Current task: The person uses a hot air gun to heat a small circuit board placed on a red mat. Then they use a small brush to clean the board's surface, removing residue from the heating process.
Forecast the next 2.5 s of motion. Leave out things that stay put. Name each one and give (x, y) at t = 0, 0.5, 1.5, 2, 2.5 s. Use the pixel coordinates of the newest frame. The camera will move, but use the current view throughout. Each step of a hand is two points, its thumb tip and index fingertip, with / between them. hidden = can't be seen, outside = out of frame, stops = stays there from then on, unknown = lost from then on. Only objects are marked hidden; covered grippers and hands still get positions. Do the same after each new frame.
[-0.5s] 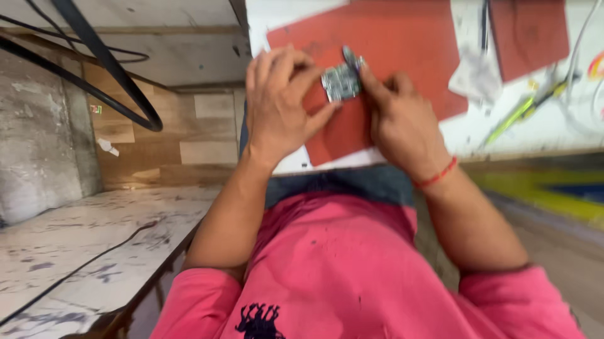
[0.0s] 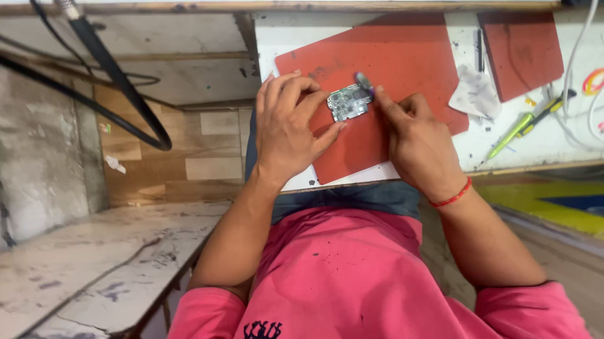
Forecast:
purple and green toothbrush: (387, 109) (377, 115) (378, 114) (380, 125) (396, 138)
left hand: (341, 126)/(326, 96) (338, 131)/(318, 102) (339, 129)/(320, 106) (337, 128)/(320, 107) (337, 146)/(317, 122)
right hand: (386, 134)/(367, 105) (377, 139)/(358, 109) (383, 137)/(361, 106) (392, 148)/(368, 113) (422, 132)/(430, 97)

